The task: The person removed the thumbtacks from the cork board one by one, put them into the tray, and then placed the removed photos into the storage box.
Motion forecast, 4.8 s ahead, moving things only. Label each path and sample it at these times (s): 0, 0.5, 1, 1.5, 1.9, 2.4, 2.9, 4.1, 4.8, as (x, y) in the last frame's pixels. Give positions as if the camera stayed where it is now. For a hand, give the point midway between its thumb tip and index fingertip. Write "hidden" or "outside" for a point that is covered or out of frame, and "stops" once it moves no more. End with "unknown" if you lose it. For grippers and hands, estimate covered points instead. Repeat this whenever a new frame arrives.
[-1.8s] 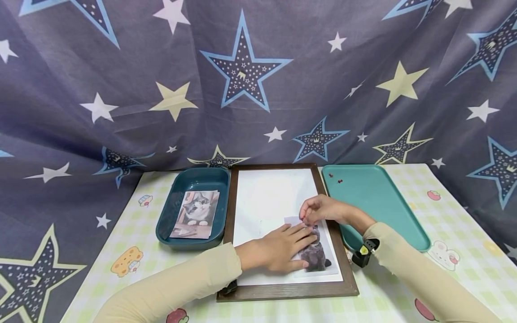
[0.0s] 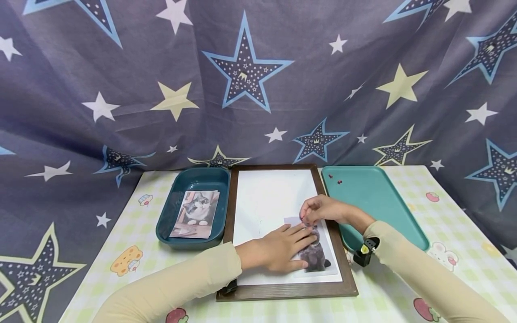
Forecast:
red thumbtack: (303, 220) (303, 220) (303, 220) (303, 220) (303, 220) (303, 220) (303, 220) (303, 218) (310, 200)
right hand: (297, 219) (297, 219) (297, 219) (297, 220) (297, 220) (296, 219) (296, 218) (297, 213) (304, 200)

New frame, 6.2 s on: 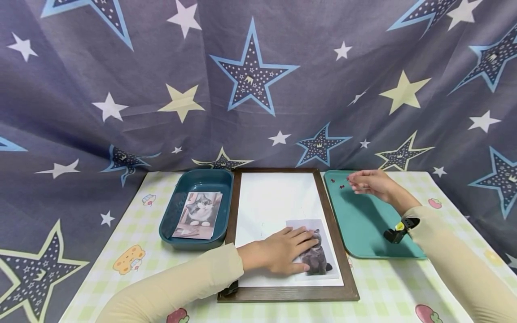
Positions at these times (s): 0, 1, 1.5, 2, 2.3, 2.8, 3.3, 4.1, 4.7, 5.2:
red thumbtack: (348, 179) (351, 188) stops
right hand: (340, 178) (343, 186) (344, 188) (343, 190) (343, 190) (344, 190) (344, 190) (344, 190) (344, 188) (340, 184)

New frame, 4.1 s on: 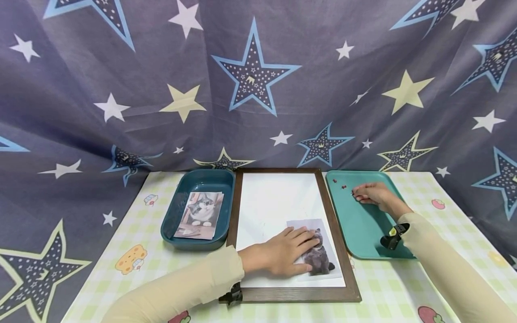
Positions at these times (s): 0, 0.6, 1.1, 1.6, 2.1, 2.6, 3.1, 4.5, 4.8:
right hand: (346, 190) (345, 189) (342, 184) (322, 185) (311, 197) (307, 205) (305, 208) (303, 213) (302, 211)

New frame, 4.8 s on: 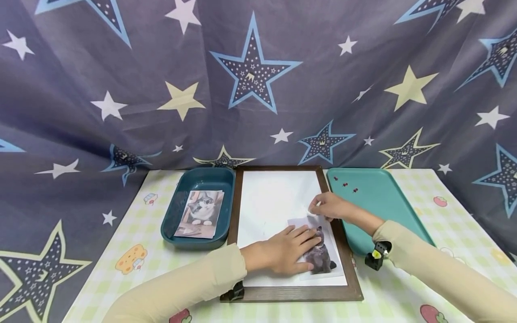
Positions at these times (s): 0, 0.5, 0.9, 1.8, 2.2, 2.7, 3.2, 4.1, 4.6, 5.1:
gray cat photo: (314, 246) (314, 246) (313, 246) (314, 246) (314, 245) (311, 245) (310, 244) (305, 235) (293, 222) (285, 215)
left hand: (310, 250) (310, 250) (310, 249) (312, 247) (307, 236) (252, 189) (198, 181) (181, 184) (173, 187) (174, 190)
right hand: (303, 210) (305, 212) (309, 216) (313, 224) (312, 223) (311, 222) (312, 221) (308, 210) (298, 196) (293, 191)

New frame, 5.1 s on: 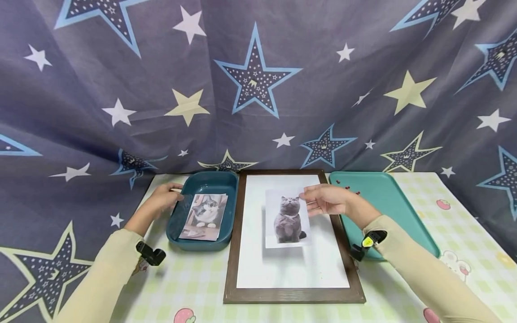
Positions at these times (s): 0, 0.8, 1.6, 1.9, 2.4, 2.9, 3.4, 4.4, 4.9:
gray cat photo: (288, 217) (276, 210) (260, 200) (254, 198) (242, 197) (235, 198) (231, 201) (224, 206) (224, 209)
right hand: (295, 193) (286, 189) (271, 182) (265, 182) (253, 179) (245, 180) (241, 181) (234, 187) (232, 191)

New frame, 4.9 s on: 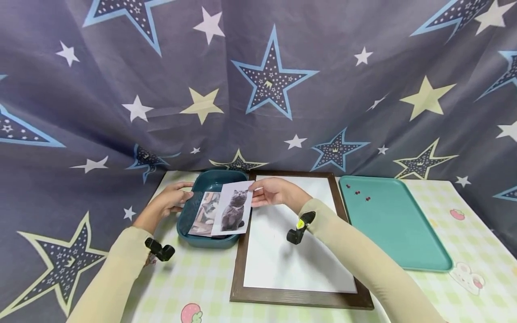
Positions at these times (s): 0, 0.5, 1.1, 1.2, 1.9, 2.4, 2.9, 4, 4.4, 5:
gray cat photo: (234, 207) (231, 208) (229, 210) (229, 210) (228, 209) (228, 209) (227, 209) (226, 208) stops
right hand: (243, 190) (241, 191) (240, 192) (240, 192) (239, 192) (238, 192) (237, 191) (236, 191) stops

